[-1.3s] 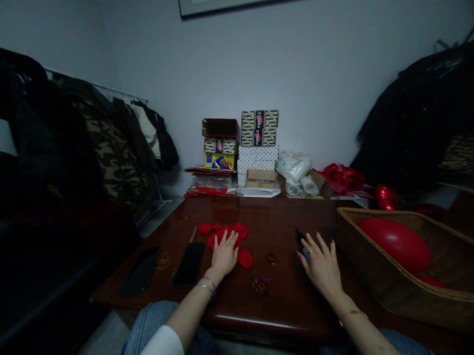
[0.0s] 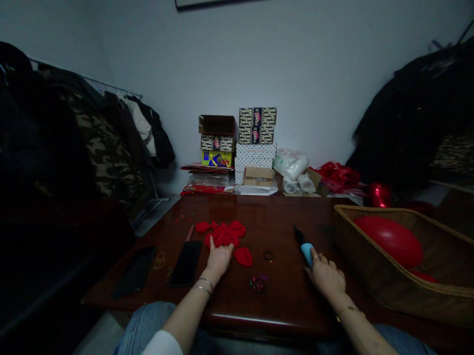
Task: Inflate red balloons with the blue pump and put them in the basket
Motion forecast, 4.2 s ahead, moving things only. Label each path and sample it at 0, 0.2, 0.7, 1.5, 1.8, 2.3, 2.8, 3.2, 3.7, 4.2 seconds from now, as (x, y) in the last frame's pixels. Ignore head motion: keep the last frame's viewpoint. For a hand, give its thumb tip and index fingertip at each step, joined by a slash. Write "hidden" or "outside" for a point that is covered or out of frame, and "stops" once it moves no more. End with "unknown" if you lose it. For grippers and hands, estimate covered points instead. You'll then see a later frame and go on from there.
blue hand pump with black nozzle: (307, 252) (307, 252) (305, 252) (267, 274) (265, 274) (261, 272) (259, 270) (258, 269) (252, 271) (246, 271)
red balloon: (243, 256) (243, 256) (248, 254) (221, 235) (222, 234) (222, 234) (222, 234) (223, 236) (219, 235) (218, 234)
left hand: (230, 253)/(233, 252) (230, 253)/(232, 253) (245, 249)/(242, 253) (227, 234)/(227, 232) (229, 234)/(228, 233) (232, 233)/(231, 234) (232, 233)/(236, 233) (234, 235)/(240, 237) (228, 231)/(234, 234) (225, 229)/(230, 239)
right hand: (310, 266)/(313, 249) (312, 267)/(313, 249) (312, 266)/(312, 248) (283, 297)/(271, 264) (283, 299)/(269, 267) (276, 295)/(266, 263) (272, 293)/(266, 261) (270, 292)/(264, 260) (265, 294)/(256, 263) (258, 296)/(250, 263)

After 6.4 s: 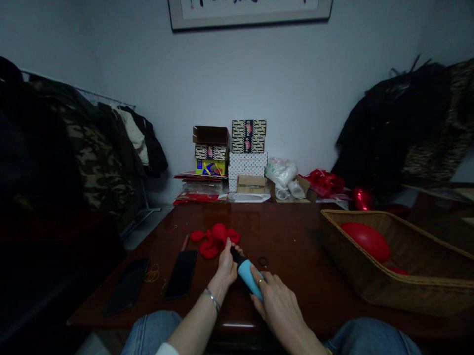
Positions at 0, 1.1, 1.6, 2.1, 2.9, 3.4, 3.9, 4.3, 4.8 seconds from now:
blue hand pump with black nozzle: (247, 273) (249, 281) (256, 286) (248, 274) (256, 289) (253, 283) (244, 272) (250, 283) (259, 291)
red balloon: (219, 233) (208, 232) (216, 228) (219, 232) (208, 228) (212, 230) (210, 229) (208, 229) (206, 229)
left hand: (230, 237)/(234, 245) (219, 234)/(220, 240) (223, 237)/(226, 243) (230, 238)/(232, 247) (218, 234)/(219, 240) (222, 237)/(225, 243) unknown
right hand: (260, 295)/(251, 266) (265, 307)/(253, 275) (274, 315)/(260, 281) (264, 296)/(252, 268) (277, 319)/(260, 285) (272, 307)/(257, 277) (259, 293)/(248, 266) (268, 309)/(254, 277) (278, 321)/(263, 287)

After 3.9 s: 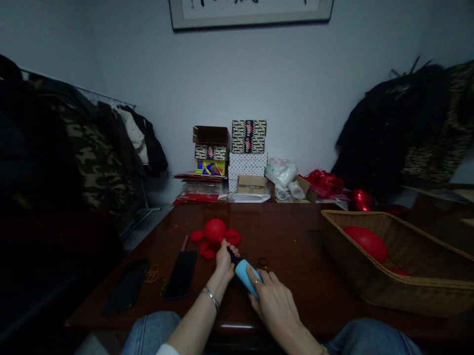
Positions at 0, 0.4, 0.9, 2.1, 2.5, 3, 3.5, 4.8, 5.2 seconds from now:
blue hand pump with black nozzle: (244, 273) (250, 283) (259, 292) (250, 285) (257, 289) (247, 274) (243, 273) (243, 271) (244, 277)
right hand: (260, 294)/(248, 266) (268, 310)/(254, 278) (278, 322)/(263, 288) (269, 313)/(255, 280) (276, 320)/(261, 286) (262, 296)/(251, 268) (257, 298)/(248, 269) (256, 292)/(247, 264) (259, 303)/(249, 272)

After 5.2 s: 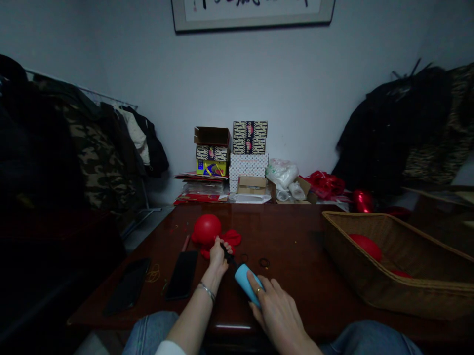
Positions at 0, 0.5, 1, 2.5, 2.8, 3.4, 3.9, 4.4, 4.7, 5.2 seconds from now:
blue hand pump with black nozzle: (244, 277) (258, 291) (246, 275) (251, 279) (245, 272) (250, 283) (259, 291) (244, 273) (243, 275) (257, 295)
red balloon: (207, 230) (205, 230) (210, 232) (213, 231) (218, 230) (212, 230) (210, 231) (216, 231) (214, 230) (209, 229)
right hand: (260, 303)/(250, 273) (277, 323)/(264, 288) (260, 296)/(251, 268) (265, 303)/(254, 273) (257, 293)/(249, 266) (263, 307)/(254, 276) (273, 318)/(263, 285) (254, 293)/(247, 266) (253, 296)/(247, 268) (272, 326)/(263, 289)

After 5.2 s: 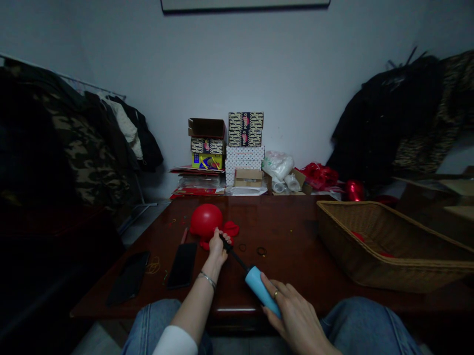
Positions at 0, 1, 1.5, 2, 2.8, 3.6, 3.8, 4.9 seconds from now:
blue hand pump with black nozzle: (256, 280) (242, 261) (250, 273) (258, 279) (246, 264) (262, 282) (259, 279) (244, 265)
left hand: (217, 225)/(221, 233) (224, 228)/(227, 236) (217, 226)/(222, 234) (217, 228)/(223, 234) (228, 230)/(230, 237) (219, 228)/(223, 234) stops
right hand: (270, 306)/(261, 274) (252, 280)/(246, 254) (264, 296)/(255, 267) (274, 303)/(263, 273) (257, 283)/(250, 258) (280, 310)/(267, 278) (276, 305)/(263, 274) (256, 287)/(247, 260)

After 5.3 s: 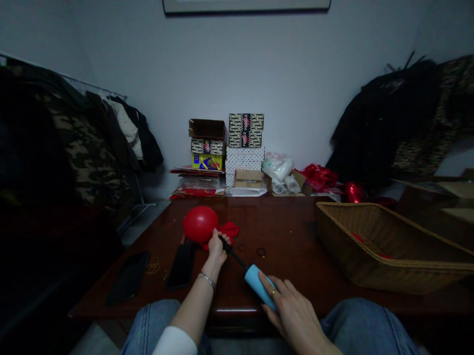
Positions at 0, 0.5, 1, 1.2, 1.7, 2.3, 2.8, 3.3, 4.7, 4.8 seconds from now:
blue hand pump with black nozzle: (254, 278) (254, 275) (246, 261) (245, 260) (246, 257) (256, 274) (257, 274) (247, 262) (256, 275) (253, 272)
red balloon: (201, 225) (201, 225) (210, 225) (213, 224) (215, 224) (206, 224) (208, 222) (210, 225) (211, 224) (215, 223)
left hand: (216, 226)/(220, 234) (215, 224)/(221, 233) (228, 228)/(232, 236) (230, 230)/(231, 235) (226, 228)/(230, 232) (220, 228)/(223, 231) (220, 227)/(223, 230) (226, 225)/(229, 234) stops
right hand: (271, 304)/(259, 272) (270, 299)/(259, 270) (257, 279)/(250, 254) (256, 278)/(248, 252) (256, 275)/(250, 251) (270, 299)/(261, 270) (271, 299)/(261, 269) (260, 282)/(249, 256) (271, 301)/(261, 272) (268, 295)/(258, 267)

